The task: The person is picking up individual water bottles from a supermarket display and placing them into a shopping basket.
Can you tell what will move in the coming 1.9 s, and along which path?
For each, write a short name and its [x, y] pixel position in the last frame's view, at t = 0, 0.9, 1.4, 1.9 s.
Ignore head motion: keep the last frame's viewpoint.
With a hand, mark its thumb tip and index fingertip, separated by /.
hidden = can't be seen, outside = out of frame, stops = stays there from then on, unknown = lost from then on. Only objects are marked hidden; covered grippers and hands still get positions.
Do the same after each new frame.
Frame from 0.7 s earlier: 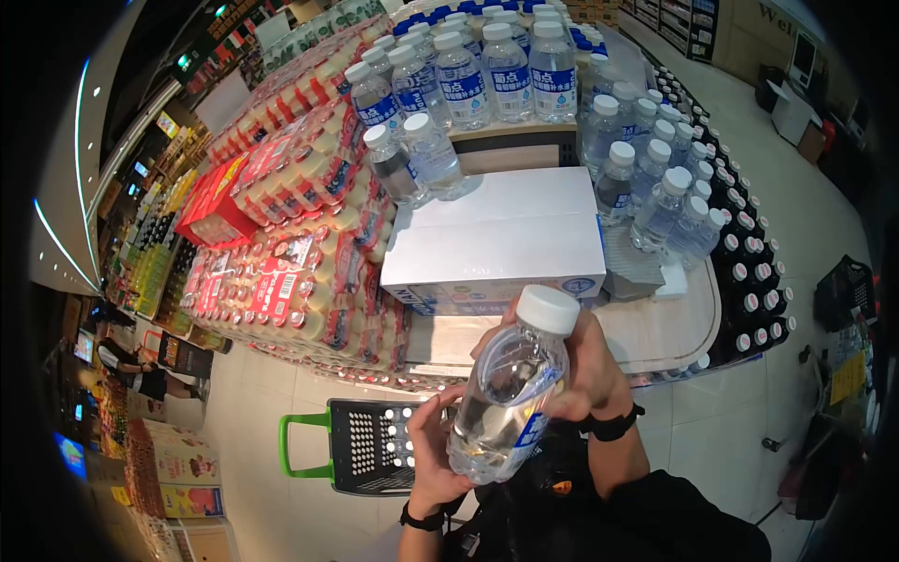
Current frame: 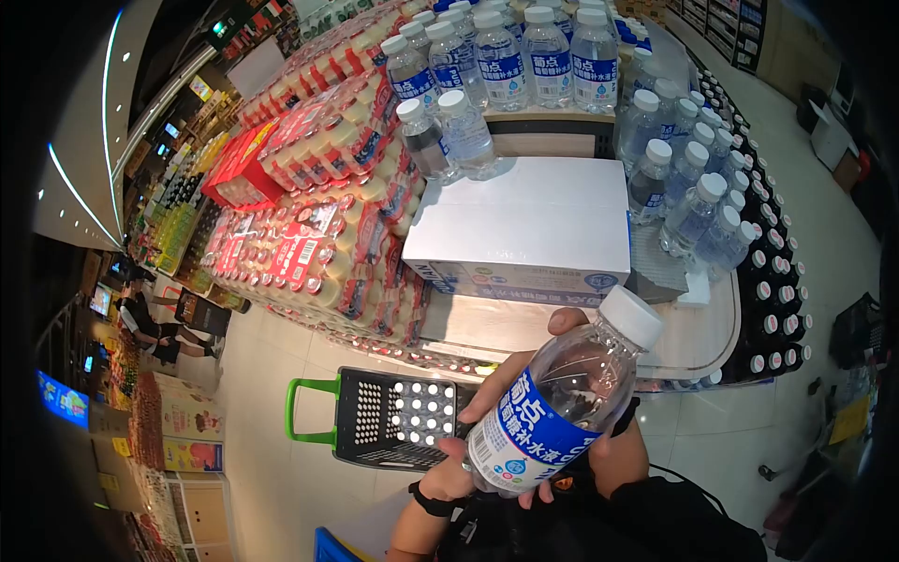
clear water bottle with blue label and white cap: [558, 398] [451, 434] [399, 448] [378, 495]
left hand: [437, 425]/[499, 381] [470, 475]/[386, 386] [316, 497]/[274, 403] [322, 543]/[292, 489]
right hand: [601, 450]/[524, 307] [477, 479]/[450, 365] [471, 492]/[424, 404] [461, 524]/[374, 452]

